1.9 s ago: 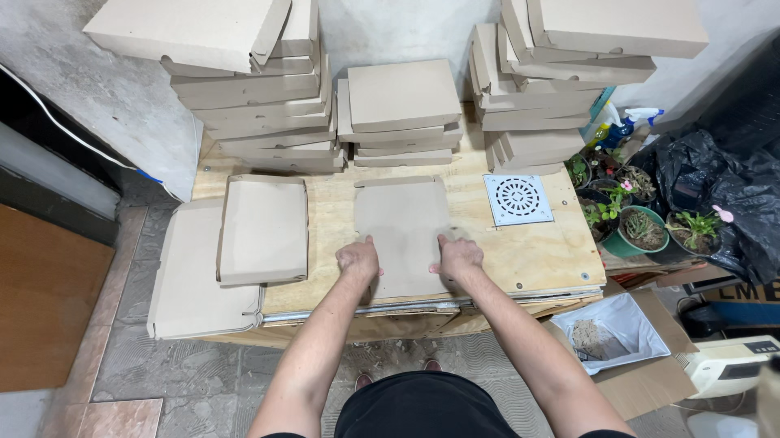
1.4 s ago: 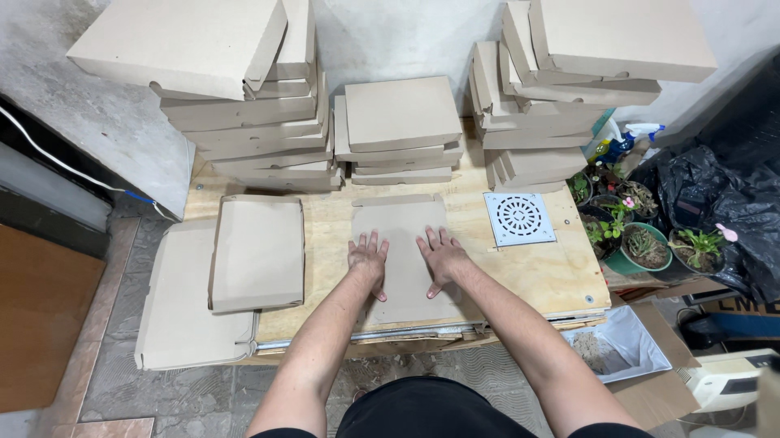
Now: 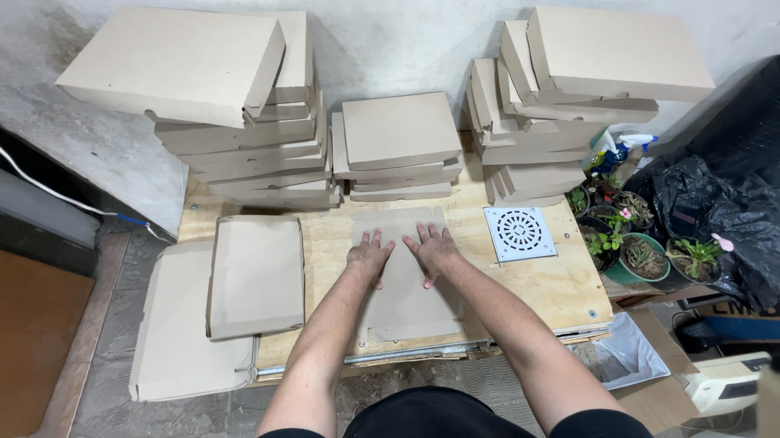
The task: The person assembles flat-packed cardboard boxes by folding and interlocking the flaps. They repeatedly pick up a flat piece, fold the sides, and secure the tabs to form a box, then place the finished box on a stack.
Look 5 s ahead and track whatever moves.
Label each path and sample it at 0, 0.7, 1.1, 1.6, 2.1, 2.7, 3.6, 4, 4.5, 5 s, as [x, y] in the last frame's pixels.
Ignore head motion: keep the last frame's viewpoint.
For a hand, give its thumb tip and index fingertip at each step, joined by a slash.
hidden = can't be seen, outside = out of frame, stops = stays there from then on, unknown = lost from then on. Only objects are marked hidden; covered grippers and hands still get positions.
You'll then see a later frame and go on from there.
flattened cardboard box lid: [406, 274] [413, 276] [425, 276] [446, 275] [365, 290] [218, 300] [208, 307] [205, 309] [191, 318] [205, 318]
cardboard box tray: [256, 276] [256, 276] [266, 276] [355, 273] [428, 257] [428, 257] [428, 257] [428, 257] [428, 257] [410, 260]
left hand: [372, 285]/[395, 242] [397, 323]/[385, 290] [336, 316]/[324, 299] [381, 316]/[379, 306] [326, 317]/[317, 308] [162, 331]/[158, 327] [178, 323]/[163, 319] [181, 327]/[148, 312] [249, 308]/[245, 286] [369, 309]/[356, 287]
right hand: [428, 291]/[404, 238] [449, 284]/[473, 267] [464, 287]/[464, 277] [491, 291]/[492, 282] [410, 298]/[416, 291] [272, 304]/[283, 305] [239, 319]/[266, 307] [239, 323]/[268, 305] [300, 316]/[308, 298] [427, 298]/[429, 286]

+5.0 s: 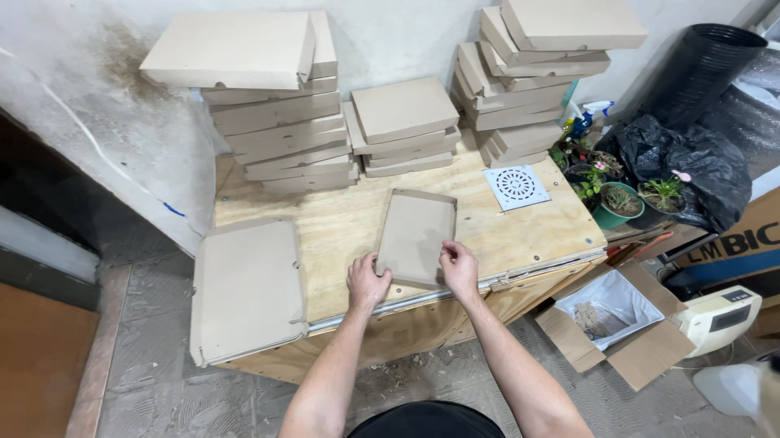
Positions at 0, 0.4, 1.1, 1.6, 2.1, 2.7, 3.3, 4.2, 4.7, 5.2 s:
cardboard box tray: [417, 237] [413, 239] [422, 239] [432, 244] [449, 283] [449, 288] [449, 290] [450, 278] [444, 293] [436, 303]
left hand: [393, 270]/[378, 254] [390, 256]/[372, 251] [388, 261]/[380, 252] [396, 269]/[387, 266] [383, 257]/[377, 255] [391, 268]/[389, 263] [391, 265]/[390, 264] [381, 271]/[380, 257] [387, 264]/[385, 261] [387, 264]/[385, 257]
right hand: [443, 252]/[443, 243] [468, 250]/[470, 238] [467, 254]/[471, 243] [468, 242]/[470, 229] [460, 247]/[453, 238] [403, 270]/[399, 266] [403, 270]/[397, 266] [442, 250]/[448, 230] [408, 273]/[403, 259] [394, 281]/[391, 256]

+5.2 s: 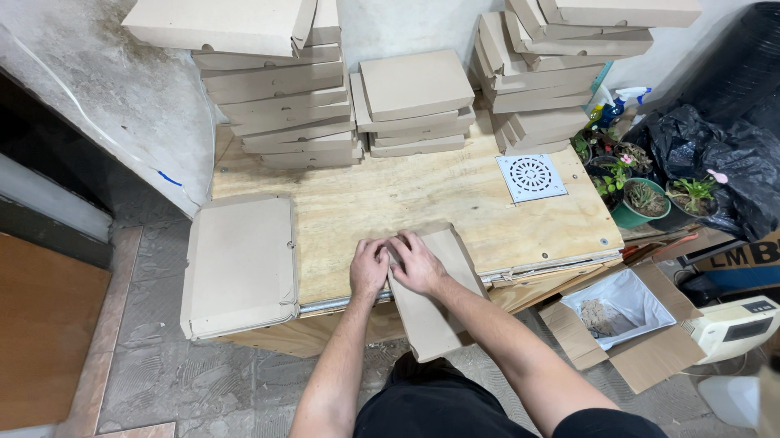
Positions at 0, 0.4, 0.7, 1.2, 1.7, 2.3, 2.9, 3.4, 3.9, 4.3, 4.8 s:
cardboard box tray: [436, 290] [436, 291] [435, 290] [435, 290] [460, 274] [451, 272] [450, 271] [459, 264] [448, 266] [426, 285] [431, 289]
left hand: [386, 248]/[385, 240] [386, 250]/[390, 243] [388, 250]/[391, 240] [376, 253]/[377, 242] [400, 251]/[391, 270] [382, 251]/[383, 244] [375, 255]/[376, 248] [387, 258]/[394, 257] [393, 247]/[389, 262] [377, 247]/[376, 238] [382, 250]/[382, 236]
right hand: [392, 267]/[390, 240] [395, 263]/[391, 239] [395, 263]/[391, 237] [395, 262]/[392, 237] [410, 251]/[413, 236] [391, 265]/[391, 241] [393, 263]/[389, 245] [431, 240]/[443, 218] [412, 254]/[413, 244] [385, 279]/[384, 257] [389, 260]/[385, 235]

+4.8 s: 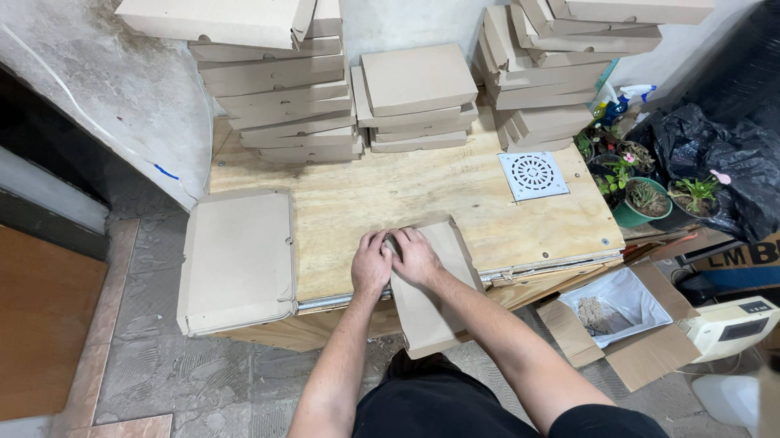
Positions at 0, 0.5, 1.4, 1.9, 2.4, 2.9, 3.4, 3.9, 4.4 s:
cardboard box tray: [434, 285] [428, 282] [426, 176] [409, 219] [410, 226] stops
left hand: [385, 245]/[386, 231] [372, 245]/[367, 231] [370, 174]/[372, 181] [392, 251]/[384, 232] [399, 257]/[381, 230] [395, 266]/[389, 208] [392, 235]/[396, 200] [378, 241]/[396, 205] [392, 274]/[393, 234]
right hand: [392, 255]/[388, 230] [405, 245]/[406, 222] [492, 164]/[486, 168] [453, 231]/[450, 220] [442, 249]/[443, 227] [430, 255]/[430, 207] [433, 257]/[422, 196] [432, 261]/[422, 203] [437, 230]/[448, 213]

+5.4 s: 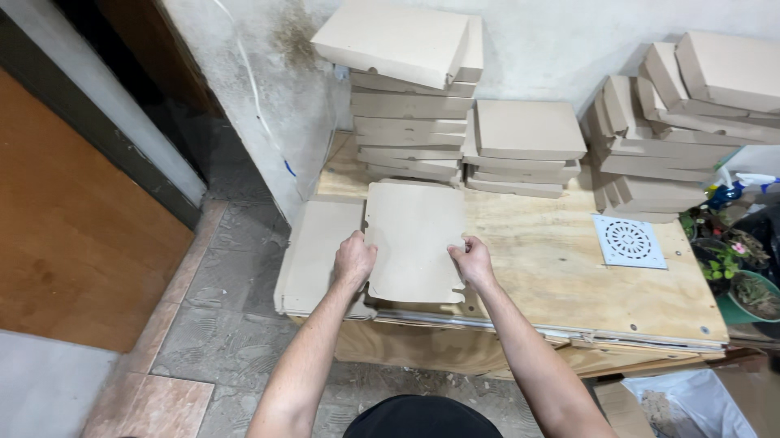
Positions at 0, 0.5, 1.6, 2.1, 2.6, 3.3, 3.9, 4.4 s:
cardboard box tray: [414, 241] [345, 255] [344, 259] [333, 251] stops
cardboard box lid: [529, 129] [529, 129] [529, 129] [529, 129] [529, 129] [529, 129] [536, 147] [537, 206]
left hand: [373, 248]/[365, 242] [295, 257]/[287, 253] [312, 272]/[290, 250] [386, 261]/[392, 256] [461, 227]/[462, 218] [503, 161]/[477, 142] [498, 166]/[485, 174] [505, 233]/[487, 225]
right hand: [451, 248]/[457, 243] [372, 259]/[388, 252] [366, 268]/[388, 271] [424, 267]/[424, 265] [514, 222]/[511, 220] [573, 157]/[594, 150] [583, 163]/[594, 171] [553, 230]/[553, 234]

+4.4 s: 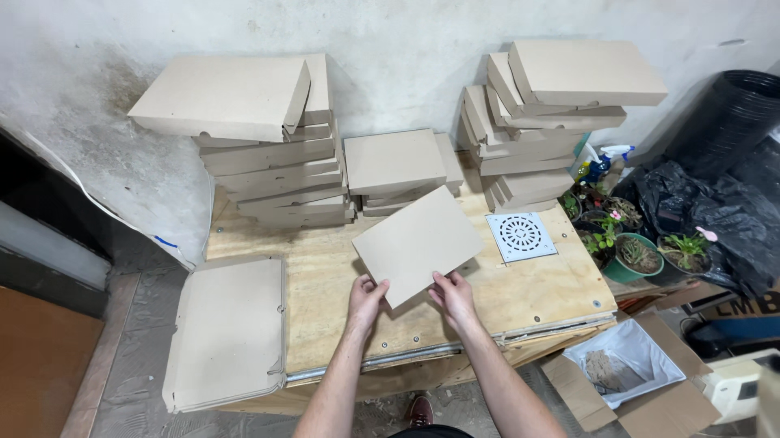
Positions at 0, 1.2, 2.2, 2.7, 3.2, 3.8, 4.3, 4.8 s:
cardboard box lid: [418, 245] [410, 284] [478, 241] [542, 290] stops
cardboard box tray: hidden hidden [408, 294] [408, 296] [408, 296] [422, 335] [432, 357] [434, 356]
left hand: [392, 280]/[376, 273] [392, 316]/[378, 305] [401, 337]/[383, 328] [401, 337]/[383, 326] [401, 340]/[381, 328] [354, 324]/[343, 321] [368, 330]/[365, 319] [369, 331]/[369, 319]
right hand: [433, 271]/[437, 271] [428, 294]/[433, 285] [478, 277]/[484, 262] [496, 285]/[501, 295] [457, 300]/[461, 287] [451, 299]/[442, 290] [411, 329]/[405, 312] [386, 338]/[379, 326]

